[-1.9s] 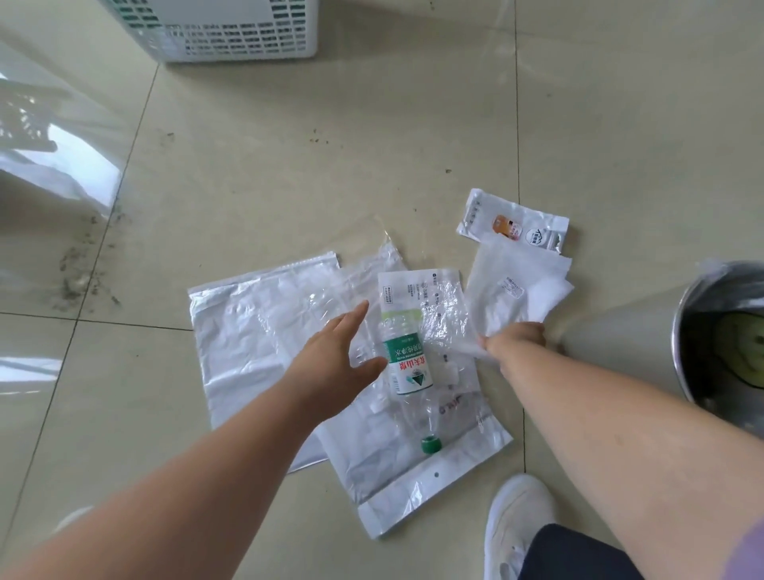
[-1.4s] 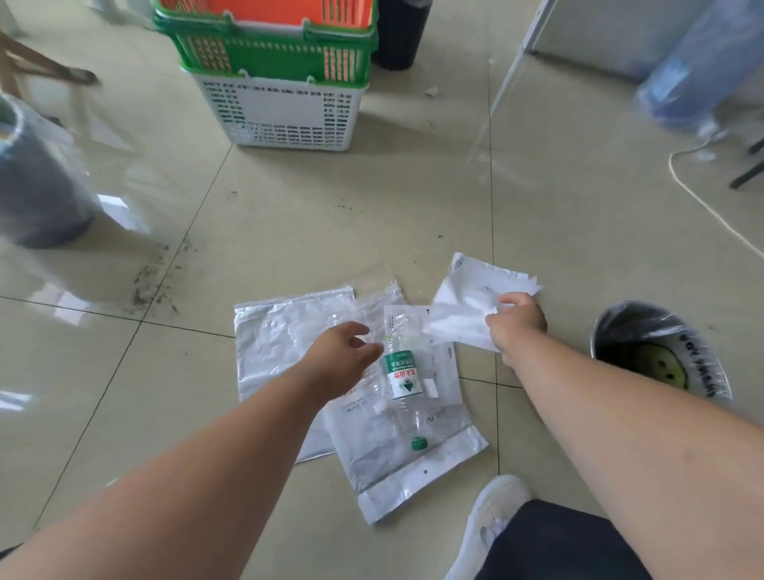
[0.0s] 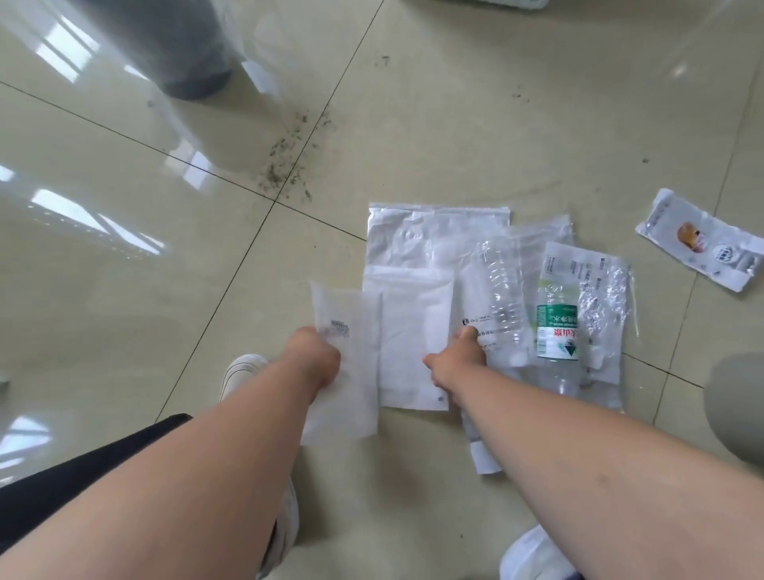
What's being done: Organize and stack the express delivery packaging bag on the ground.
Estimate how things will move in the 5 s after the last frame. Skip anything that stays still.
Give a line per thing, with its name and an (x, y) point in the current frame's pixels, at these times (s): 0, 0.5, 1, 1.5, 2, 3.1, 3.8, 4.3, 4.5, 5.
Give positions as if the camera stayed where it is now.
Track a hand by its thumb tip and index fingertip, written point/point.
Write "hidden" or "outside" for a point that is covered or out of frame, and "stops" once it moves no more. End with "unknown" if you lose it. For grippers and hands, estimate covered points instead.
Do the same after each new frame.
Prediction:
small frosted bag with logo: (344, 359) (405, 313) (422, 325) (419, 320) (413, 338) (416, 339) (395, 333) hidden hidden hidden
small white pouch: (408, 337) (458, 350) hidden hidden hidden hidden hidden hidden hidden hidden
crinkled clear plastic bag: (606, 311) (606, 311) (602, 313) (613, 302) (488, 294) (434, 303) (405, 278) hidden hidden hidden
white bag with green print: (579, 287) (579, 287) (579, 287) (579, 287) (579, 287) (597, 270) (458, 305) (394, 333) (386, 324) (399, 311)
left hand: (331, 360)/(339, 345) (414, 326)/(407, 309) (422, 326)/(383, 261) (402, 324)/(412, 294) (448, 298)/(420, 293) (410, 319)/(405, 291) (406, 323)/(416, 315) (366, 324)/(377, 291) (344, 326)/(347, 260) (367, 325)/(381, 287)
right hand: (426, 359)/(448, 344) (484, 313)/(464, 325) (605, 293)/(608, 300) (659, 310)/(649, 296) (544, 262)/(530, 256) (600, 320)/(606, 342) (454, 312)/(452, 340) (393, 354)/(387, 341) (563, 268)/(553, 274) (631, 270)/(656, 241)

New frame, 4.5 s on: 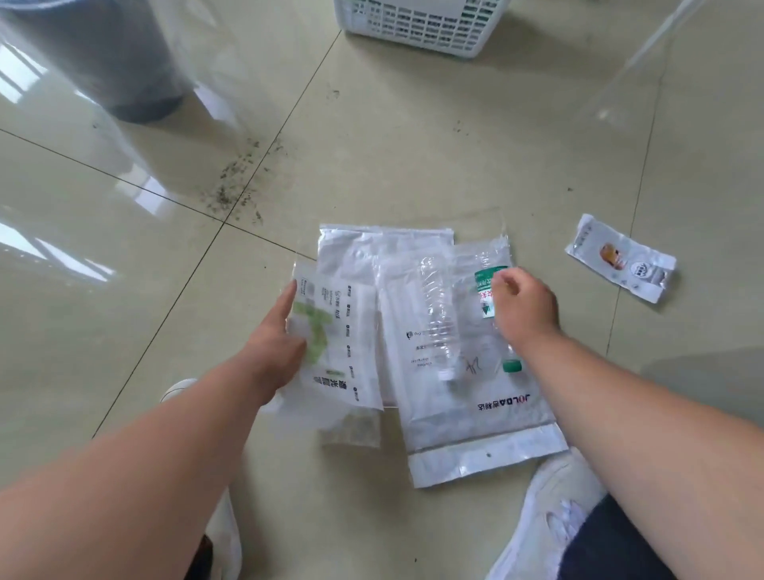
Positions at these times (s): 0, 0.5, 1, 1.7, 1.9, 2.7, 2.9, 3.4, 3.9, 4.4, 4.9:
white bag with green print: (334, 341) (366, 319) (384, 302) (407, 293) (408, 301) (354, 357) (372, 337) (414, 306) (414, 310) (411, 284) (408, 299)
white snack wrapper with orange picture: (621, 258) (621, 258) (601, 269) (588, 258) (512, 247) (315, 357) (327, 338) (373, 306) (364, 306) (374, 311) (357, 314)
small translucent plastic bag: hidden hidden hidden hidden hidden (464, 301) (464, 301) (464, 301) (509, 298) (394, 359) (369, 311)
clear bottle with white cap: (439, 317) (439, 317) (439, 317) (439, 317) (439, 317) (439, 317) (458, 306) (550, 286) (577, 304) stops
green-label water bottle: (494, 305) (494, 305) (494, 305) (494, 305) (494, 305) (522, 292) (509, 292) (589, 288) (637, 328) stops
left hand: (291, 344)/(294, 278) (317, 343)/(331, 305) (345, 332)/(347, 296) (365, 321)/(371, 279) (368, 318)/(380, 278) (309, 357)/(275, 332) (306, 361)/(317, 340) (356, 313)/(347, 316) (347, 320)/(346, 301) (377, 299)/(382, 328) (358, 325)/(349, 295)
right hand: (497, 282)/(489, 288) (562, 285)/(582, 259) (564, 281)/(565, 272) (575, 256)/(581, 254) (491, 255)/(492, 255) (461, 318)/(503, 296) (447, 339)/(479, 331) (525, 313)/(558, 314) (479, 339)/(495, 304) (384, 339)/(374, 340) (450, 326)/(465, 318)

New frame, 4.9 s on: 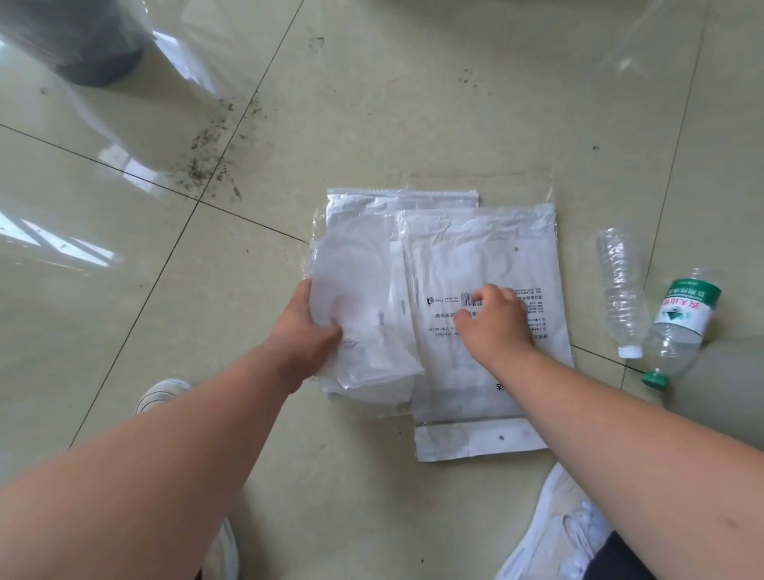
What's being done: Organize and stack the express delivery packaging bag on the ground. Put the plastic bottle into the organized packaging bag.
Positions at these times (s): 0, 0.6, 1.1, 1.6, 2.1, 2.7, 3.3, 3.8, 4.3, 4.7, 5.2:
white bag with green print: (404, 289) (402, 307) (440, 243) hidden hidden hidden hidden hidden hidden hidden hidden
white snack wrapper with orange picture: (349, 305) (354, 301) (376, 261) (337, 285) (367, 275) (412, 266) hidden hidden hidden hidden hidden
small translucent plastic bag: (361, 305) (360, 321) (377, 274) (338, 312) (367, 294) (426, 292) hidden hidden hidden hidden hidden
large white JOLDA packaging bag: (483, 329) (482, 330) (434, 297) (396, 304) (404, 300) (456, 295) (445, 304) (430, 306) (470, 312) (446, 316) (445, 321)
large plain white zip bag: (394, 209) (394, 209) (394, 209) (394, 209) (397, 195) (451, 179) hidden hidden hidden hidden hidden
clear bottle with white cap: (622, 292) (622, 292) (622, 292) (622, 292) (622, 292) (624, 286) (644, 197) (500, 264) (487, 270) (467, 279) (446, 279)
green-label water bottle: (682, 325) (682, 325) (682, 325) (682, 325) (682, 325) (682, 325) (682, 325) (682, 325) (682, 325) (682, 325) (518, 261)
left hand: (352, 317)/(340, 282) (337, 330)/(345, 276) (365, 305)/(322, 249) (329, 328)/(325, 308) (355, 291)/(350, 283) (398, 301)/(399, 278) (362, 236)/(399, 259) (415, 206)/(421, 211) (475, 310)/(453, 252) (450, 306)/(411, 256) (424, 297)/(412, 281)
right hand: (457, 313)/(474, 302) (497, 337)/(519, 307) (462, 285)/(456, 280) (461, 288)/(464, 276) (446, 298)/(455, 294) (581, 277)/(626, 256) (581, 200)/(598, 165) (456, 283)/(440, 255) (460, 255)/(511, 215) (653, 280)/(714, 271) (483, 255)/(481, 264)

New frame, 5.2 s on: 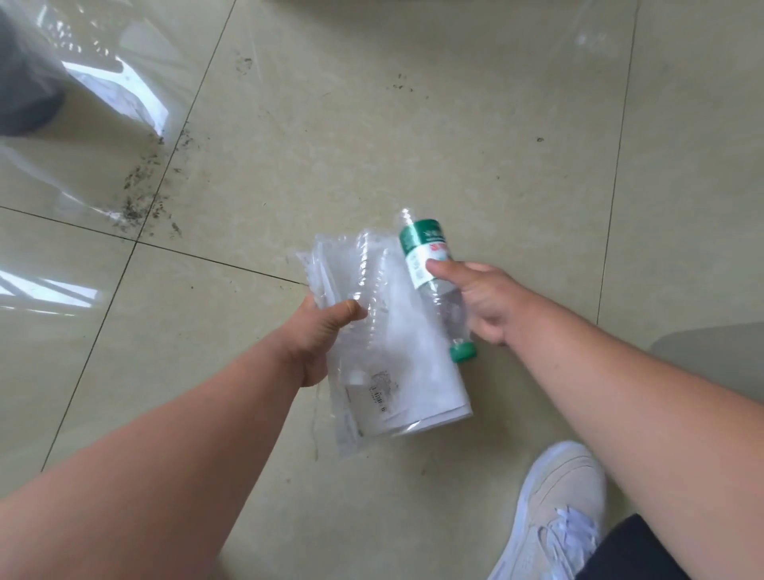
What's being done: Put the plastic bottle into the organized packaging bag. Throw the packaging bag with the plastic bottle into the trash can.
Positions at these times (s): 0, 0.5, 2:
large white JOLDA packaging bag: (392, 341) (379, 333) outside
clear bottle with white cap: (364, 309) (355, 304) outside
green-label water bottle: (434, 281) (396, 294) outside
left hand: (366, 319)/(360, 300) (356, 318)/(362, 277) outside
right hand: (420, 269)/(426, 275) (375, 288)/(404, 293) outside

